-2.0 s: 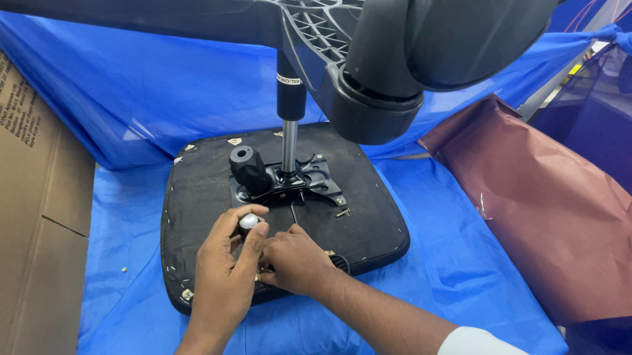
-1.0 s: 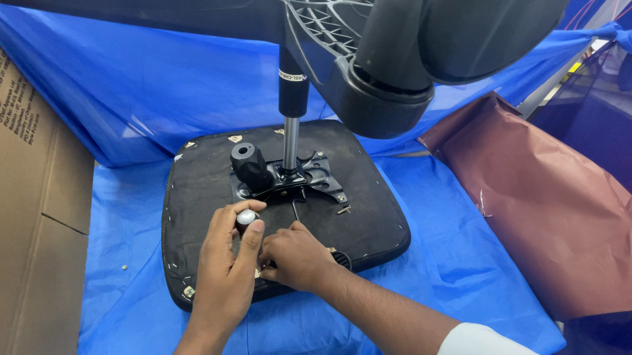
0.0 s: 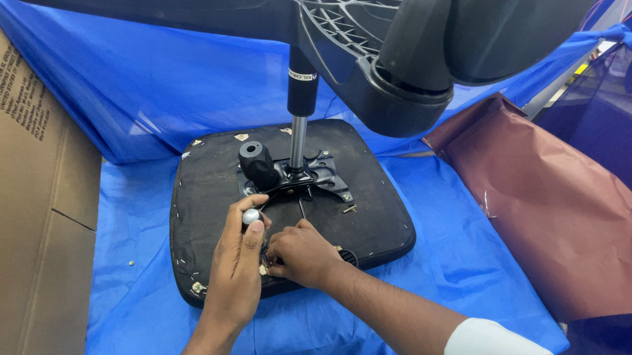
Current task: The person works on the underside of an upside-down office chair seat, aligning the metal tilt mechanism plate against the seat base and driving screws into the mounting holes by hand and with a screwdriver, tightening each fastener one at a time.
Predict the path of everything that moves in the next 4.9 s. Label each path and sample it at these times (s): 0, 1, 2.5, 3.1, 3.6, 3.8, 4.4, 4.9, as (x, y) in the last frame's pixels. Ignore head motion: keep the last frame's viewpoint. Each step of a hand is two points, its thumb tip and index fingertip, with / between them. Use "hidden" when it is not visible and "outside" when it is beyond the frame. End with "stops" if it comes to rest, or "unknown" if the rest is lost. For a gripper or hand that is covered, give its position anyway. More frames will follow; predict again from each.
black screwdriver with silver cap: (252, 223) (255, 229) (247, 229) (250, 224) (255, 228) (258, 230) (256, 233) (265, 230)
left hand: (257, 224)/(265, 205) (257, 228)/(266, 200) (266, 216)/(260, 215) (257, 222)/(256, 190) (262, 226)/(266, 204) (280, 227)/(267, 218) (279, 227)/(265, 221) (283, 227)/(274, 220)
right hand: (270, 273)/(277, 270) (268, 286)/(274, 272) (270, 279)/(276, 274) (269, 276)/(274, 271) (268, 277)/(274, 272) (269, 277)/(275, 270) (267, 274)/(273, 262) (262, 277)/(272, 253)

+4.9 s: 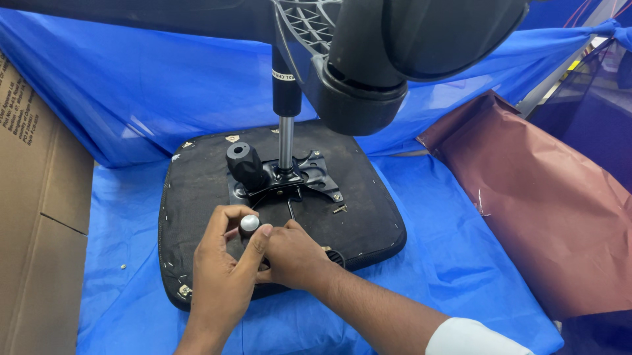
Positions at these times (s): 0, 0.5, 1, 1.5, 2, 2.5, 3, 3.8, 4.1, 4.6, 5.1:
black screwdriver with silver cap: (249, 231) (240, 228) (243, 226) (243, 228) (250, 224) (244, 226) (232, 225) (230, 229) (231, 225) (234, 225) (240, 226)
left hand: (267, 228)/(258, 220) (258, 228)/(246, 214) (258, 226)/(256, 215) (261, 228)/(251, 217) (264, 225)/(257, 209) (253, 215)/(243, 216) (238, 210)/(233, 205) (237, 211)/(228, 213) (237, 217)/(230, 216) (241, 215)/(236, 210) (246, 215)/(240, 211)
right hand: (251, 278)/(261, 254) (257, 288)/(264, 268) (256, 284)/(263, 267) (257, 281)/(261, 258) (258, 282)/(266, 265) stops

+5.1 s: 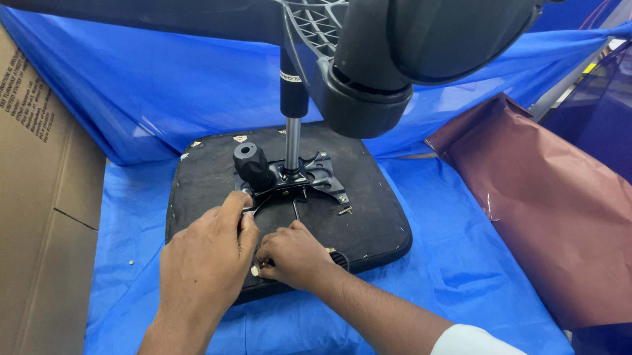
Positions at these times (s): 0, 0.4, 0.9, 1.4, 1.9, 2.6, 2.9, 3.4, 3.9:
left hand: (246, 215)/(241, 211) (243, 214)/(236, 216) (249, 216)/(238, 221) (248, 216)/(233, 232) (249, 212)/(234, 229) (247, 215)/(237, 227) (248, 210)/(239, 214) (245, 216)/(237, 219) (248, 220)/(233, 236)

